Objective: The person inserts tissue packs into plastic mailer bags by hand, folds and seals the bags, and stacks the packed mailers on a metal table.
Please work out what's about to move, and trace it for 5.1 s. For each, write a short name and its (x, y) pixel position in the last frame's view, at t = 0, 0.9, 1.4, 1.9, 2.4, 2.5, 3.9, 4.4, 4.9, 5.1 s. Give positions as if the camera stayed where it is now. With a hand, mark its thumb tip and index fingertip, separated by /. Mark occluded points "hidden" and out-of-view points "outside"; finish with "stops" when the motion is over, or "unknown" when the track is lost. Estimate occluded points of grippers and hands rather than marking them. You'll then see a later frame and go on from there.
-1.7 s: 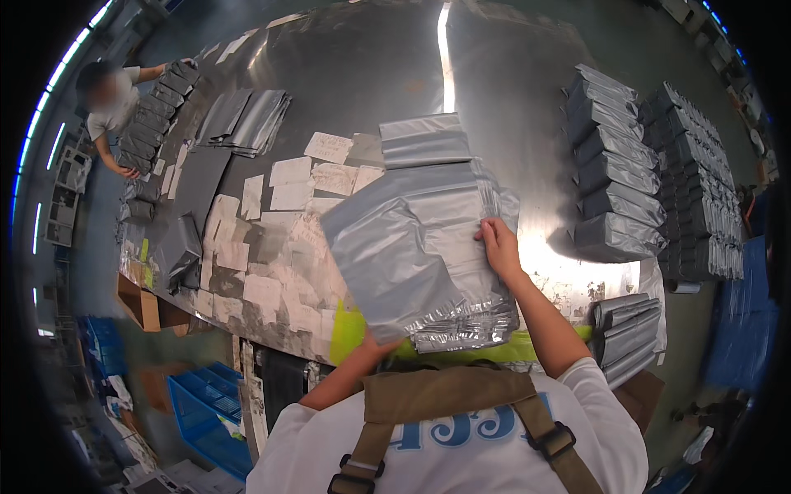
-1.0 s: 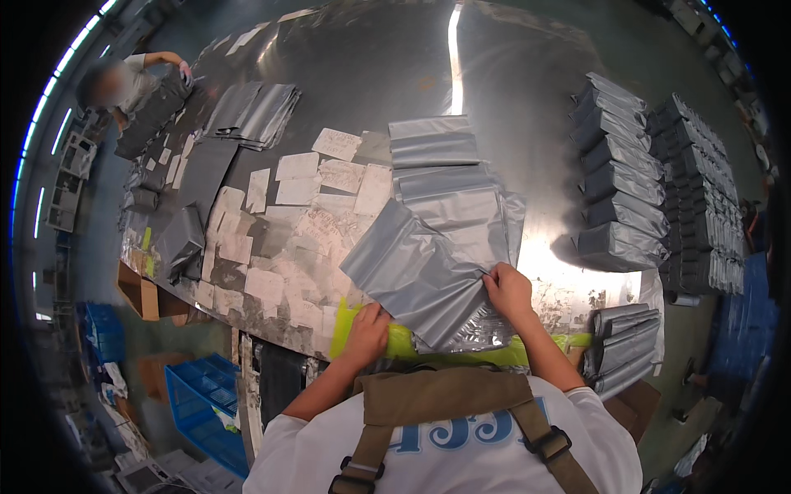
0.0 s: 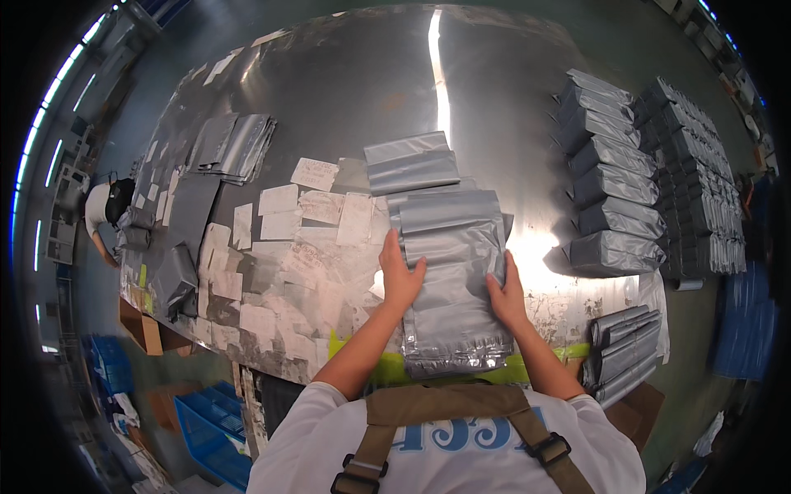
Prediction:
gray plastic mailer bag: (412, 163) (422, 141) (456, 273) (470, 279) (448, 282) (450, 272) (449, 283) stops
gray plastic mailer bag: (451, 278) (452, 348) (452, 348) (452, 348) hidden hidden hidden hidden hidden hidden
left hand: (420, 258)/(390, 231) (390, 163)/(387, 154) (446, 335)/(443, 302) (441, 304)/(447, 297) (425, 357)/(441, 351) (423, 353)/(439, 348) (380, 300)/(364, 279) outside/(200, 438) unknown
right hand: (489, 278)/(509, 252) (485, 288)/(488, 261) (488, 296)/(500, 275) (502, 307)/(505, 300) (486, 329)/(485, 307) (473, 335)/(472, 309) (495, 295)/(509, 276) (493, 302)/(502, 282) (492, 308)/(498, 295) (489, 309)/(494, 297)

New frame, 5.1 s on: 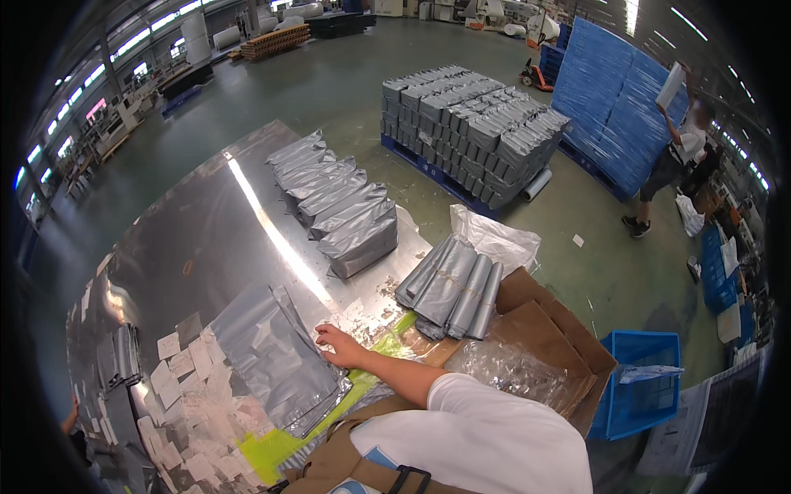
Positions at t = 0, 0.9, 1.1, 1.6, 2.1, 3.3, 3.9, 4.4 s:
gray plastic mailer bag: (274, 356) (274, 356) (274, 356) (274, 356) (274, 356) (274, 356) (278, 339) (277, 341)
white tissue pack: hidden outside outside outside (209, 472) (249, 421) (310, 403) (293, 417)
left hand: (97, 412)/(68, 348) outside (277, 492)/(276, 489) outside (226, 468)/(201, 468) (275, 406)/(250, 389) (297, 391)/(296, 390) (285, 384)/(285, 382)
right hand: (324, 353)/(319, 342) (312, 347)/(299, 333) (293, 369)/(275, 364) (218, 427)/(200, 414) (300, 398)/(279, 382) (310, 405)/(299, 368) (360, 393)/(359, 367) (337, 367)/(332, 355)

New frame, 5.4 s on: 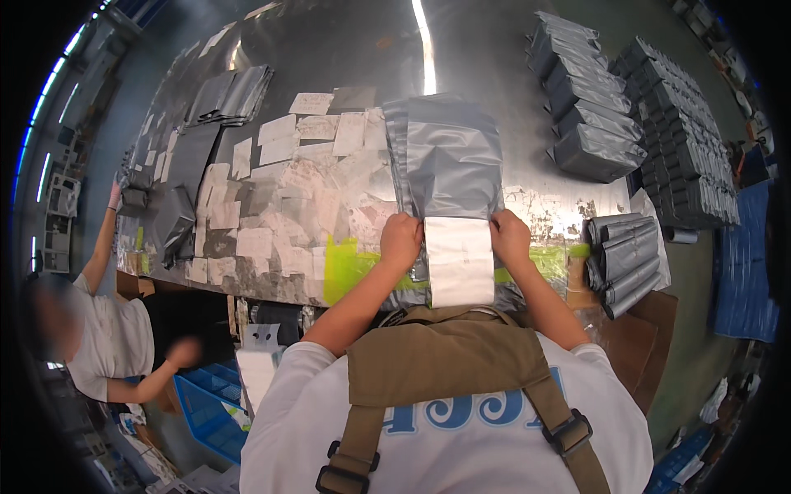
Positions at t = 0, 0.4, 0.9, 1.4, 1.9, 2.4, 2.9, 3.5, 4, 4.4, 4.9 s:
gray plastic mailer bag: (455, 167) (461, 233) (457, 184) (456, 178) (453, 183) (451, 174) (450, 166) (437, 165) (593, 119) (649, 118) (632, 100)
left hand: (421, 233)/(419, 233) (421, 300)/(418, 299) (429, 246)/(418, 246) (420, 240)/(421, 254) (413, 242)/(415, 250) (412, 246)/(428, 235) (410, 218)/(409, 223) (420, 192)/(418, 181) (465, 141)/(463, 120) (528, 55)/(519, 58) (543, 64)/(533, 55)
right hand: (492, 227)/(495, 225) (498, 294)/(500, 292) (478, 262)/(480, 240) (429, 265)/(429, 257) (565, 329)/(566, 328) (505, 246)/(488, 237) (497, 215)/(494, 216) (475, 179)/(484, 169) (616, 132)/(616, 113) (649, 119)/(671, 121) (629, 110)/(647, 103)

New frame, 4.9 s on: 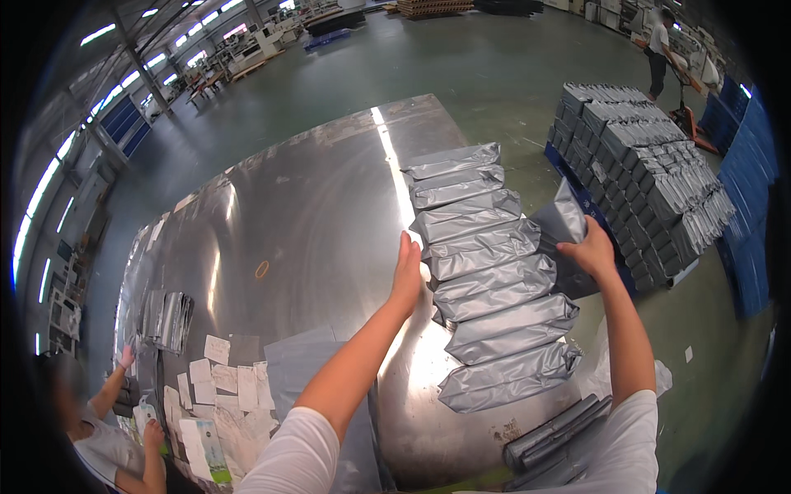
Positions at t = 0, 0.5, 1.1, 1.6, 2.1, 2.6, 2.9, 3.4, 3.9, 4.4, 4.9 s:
gray plastic mailer bag: (562, 228) (435, 141) (412, 154) (433, 147) stops
gray plastic mailer bag: (334, 414) (334, 414) (334, 414) (276, 448) (263, 445) (301, 431) (312, 425) (310, 442) (310, 442) (326, 428) (318, 444)
white tissue pack: (204, 450) (204, 450) (204, 450) (204, 450) (204, 450) (204, 450) (204, 450) (215, 448) (371, 473) outside outside
left hand: (418, 252)/(410, 235) (400, 335)/(396, 313) (406, 312)/(398, 293) (265, 396)/(257, 389) (286, 485)/(274, 476) outside (347, 493)/(341, 482) (234, 458)/(201, 439) (352, 468)/(355, 455) (332, 467)/(335, 460) (319, 466)/(319, 463)
right hand: (561, 248)/(586, 214) (451, 146)/(427, 108) (448, 159)/(407, 128) (337, 459)/(321, 436) (272, 437)/(272, 422) (312, 403)/(309, 393) (349, 435)/(330, 412) (292, 468)/(283, 439) (399, 472)/(419, 444) outside/(403, 489) (380, 471)/(376, 468)

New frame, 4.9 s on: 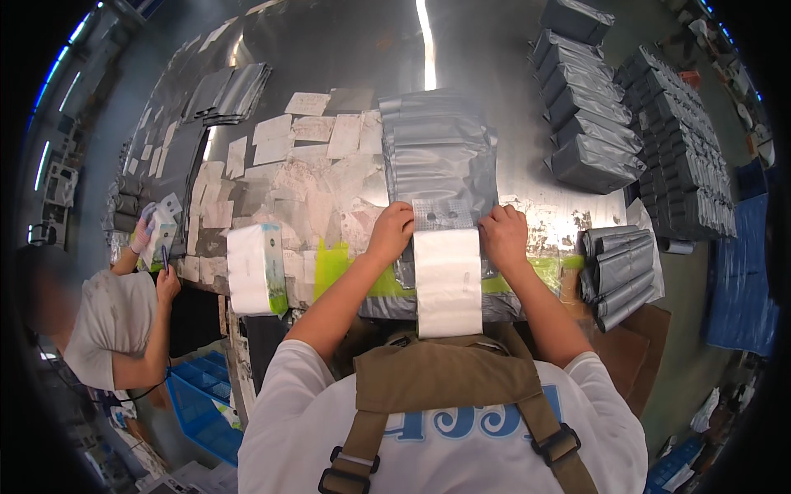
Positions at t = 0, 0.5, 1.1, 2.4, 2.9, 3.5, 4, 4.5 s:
gray plastic mailer bag: (441, 179) (436, 196) (436, 209) (447, 197) (441, 201) (442, 188) (438, 185) (488, 177)
left hand: (413, 223)/(414, 218) (405, 254)/(405, 250) (409, 282)/(407, 284) (409, 251)/(412, 258) (384, 257)/(383, 248) (399, 256)/(408, 243) (404, 211)/(396, 209) (461, 209)/(458, 177)
right hand: (486, 226)/(486, 219) (482, 246)/(483, 243) (484, 275)/(486, 273) (426, 284)/(420, 277) (571, 341)/(570, 334) (493, 249)/(491, 246) (479, 201)/(485, 190) (524, 170)/(504, 167)

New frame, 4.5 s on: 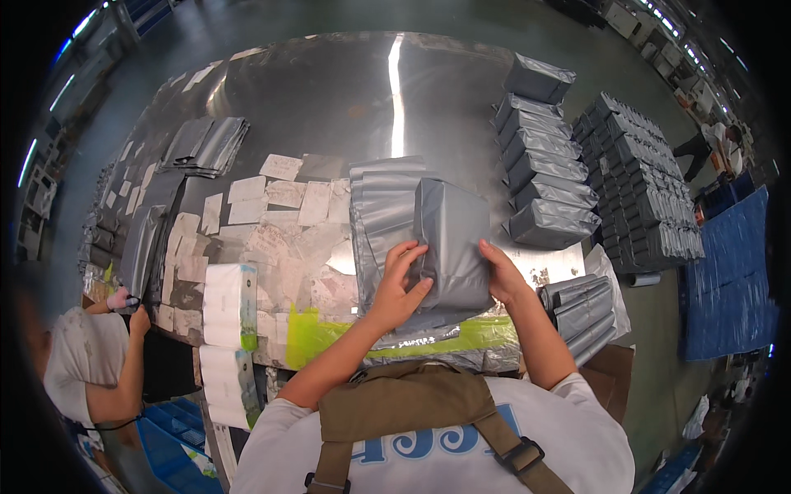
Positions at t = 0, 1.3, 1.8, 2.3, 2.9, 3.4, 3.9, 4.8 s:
gray plastic mailer bag: (452, 245) (556, 98) stops
gray plastic mailer bag: (386, 235) (386, 235) (386, 235) (408, 229) (406, 223) (412, 237) (414, 301) (407, 254)
white tissue pack: (230, 305) (233, 278) (376, 216) (432, 316) (416, 319) (416, 319) hidden hidden
left hand: (426, 279)/(424, 248) (260, 286)/(220, 260) (391, 280)/(356, 229) (389, 282)/(390, 279) (386, 270)/(385, 267) (377, 285)/(374, 277) (375, 367)/(372, 367) (387, 315)/(380, 319)
right hand: (486, 239)/(468, 235) (551, 138)/(547, 116) (388, 249)/(414, 210) (455, 327)/(464, 303) (451, 269)/(452, 266) (453, 286)/(459, 281) (456, 358)/(458, 356) (396, 326)/(397, 311)

